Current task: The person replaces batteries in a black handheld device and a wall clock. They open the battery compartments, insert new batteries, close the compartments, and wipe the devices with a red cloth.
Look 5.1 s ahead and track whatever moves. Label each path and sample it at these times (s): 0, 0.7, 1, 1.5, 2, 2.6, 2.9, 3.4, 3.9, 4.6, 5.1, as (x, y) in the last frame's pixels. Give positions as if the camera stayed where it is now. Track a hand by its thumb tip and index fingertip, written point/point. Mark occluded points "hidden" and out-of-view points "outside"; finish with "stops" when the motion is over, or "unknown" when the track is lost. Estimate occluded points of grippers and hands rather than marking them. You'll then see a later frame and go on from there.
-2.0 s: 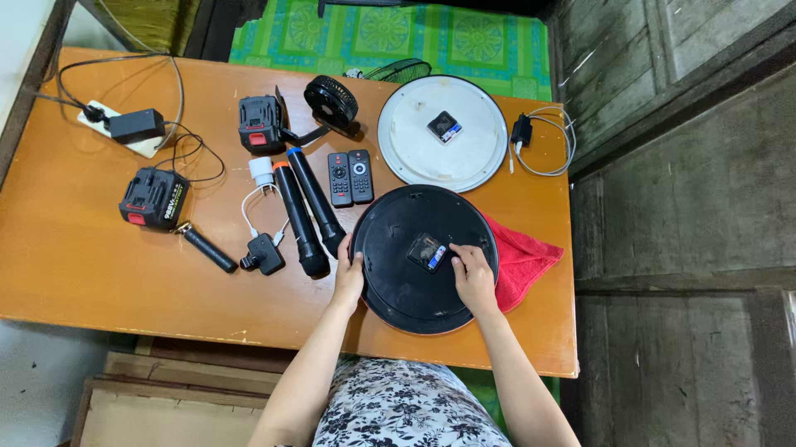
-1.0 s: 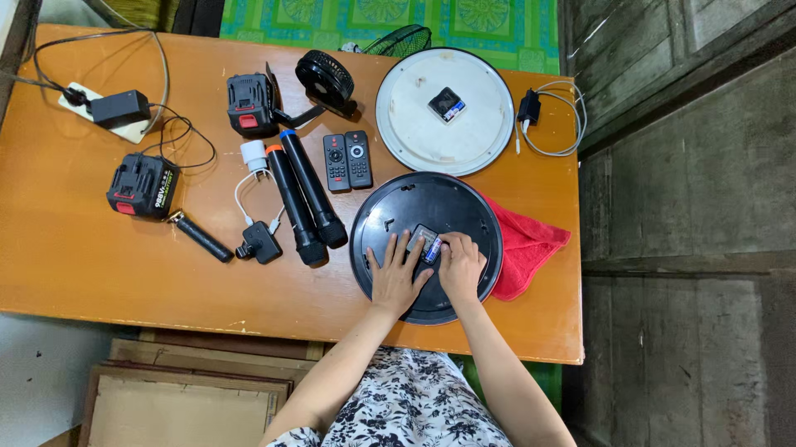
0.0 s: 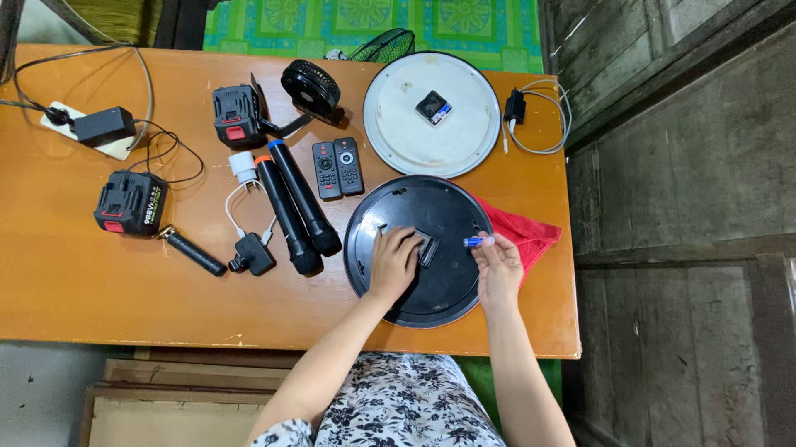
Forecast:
red-rimmed wall clock with black back: (418, 251) (418, 251) (418, 251) (418, 251) (418, 251) (418, 251) (418, 251) (418, 251) (423, 253) (420, 251) (450, 204)
blue and white AA battery: (476, 241) (463, 245) (442, 247) (425, 250) stops
left hand: (417, 250)/(419, 237) (433, 235)/(437, 233) (397, 243)/(403, 232) (398, 258)/(397, 239) (398, 256)/(395, 240) (398, 256)/(398, 240) (396, 255)/(397, 240) (397, 258)/(397, 242) (351, 263)/(344, 251) (349, 264)/(338, 260) (374, 218)/(379, 210)
right hand: (490, 242)/(495, 237) (470, 244)/(479, 237) (443, 251)/(450, 247) (427, 254)/(430, 251) (427, 258)/(427, 253) (422, 260)/(428, 246) (423, 259)/(432, 233) (427, 254)/(435, 238) (418, 268)/(429, 258) (379, 327)/(377, 308) (464, 269)/(463, 251)

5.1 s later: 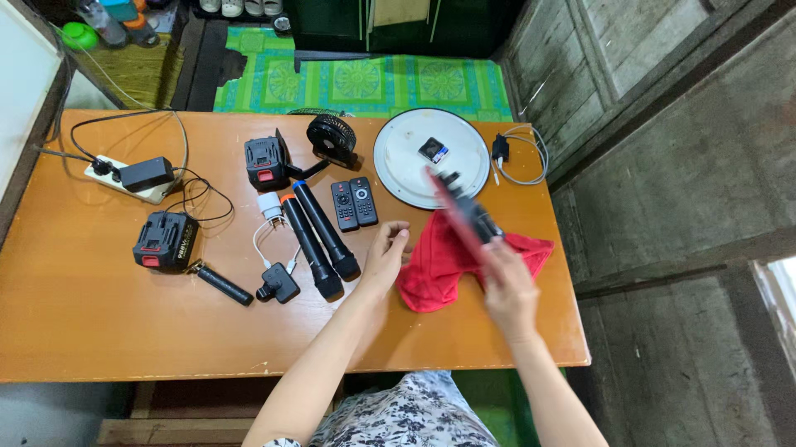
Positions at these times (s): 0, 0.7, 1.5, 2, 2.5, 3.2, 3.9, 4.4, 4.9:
red-rimmed wall clock with black back: (466, 221) (462, 190) (457, 176) (460, 176) (464, 176) (474, 184) (457, 231) (438, 260) (437, 261)
left hand: (403, 234)/(406, 228) (382, 228)/(375, 214) (375, 220)/(370, 205) (376, 219)/(371, 206) (379, 217)/(377, 205) (394, 221)/(387, 209) (375, 208)/(407, 210) (377, 256)/(376, 258) (402, 263)/(359, 252)
right hand: (489, 269)/(488, 251) (539, 218)/(541, 196) (535, 205)/(536, 184) (537, 205)/(539, 185) (542, 207)/(543, 187) (547, 218)/(550, 201) (479, 281)/(466, 258) (438, 331)/(421, 305) (463, 266)/(462, 250)

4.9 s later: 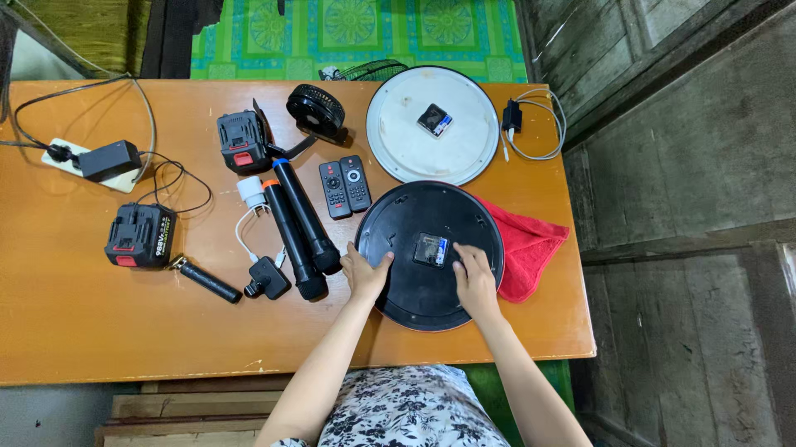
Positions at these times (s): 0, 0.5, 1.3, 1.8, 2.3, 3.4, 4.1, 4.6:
blue and white AA battery: (442, 252) (442, 252) (459, 267) (466, 268) (489, 261) (448, 254) (442, 247) (451, 261)
left hand: (392, 254)/(347, 242) (394, 255)/(348, 241) (441, 274)/(426, 230) (442, 275)/(426, 230) (438, 275)/(424, 231) (436, 276)/(423, 234) (436, 275)/(422, 233) (440, 269)/(425, 225)
right hand: (457, 265)/(455, 248) (451, 252)/(445, 237) (451, 251)/(446, 241) (448, 247)/(454, 241) (471, 252)/(466, 238) (442, 257)/(445, 243) (444, 252)/(447, 241) (447, 245)/(450, 233)

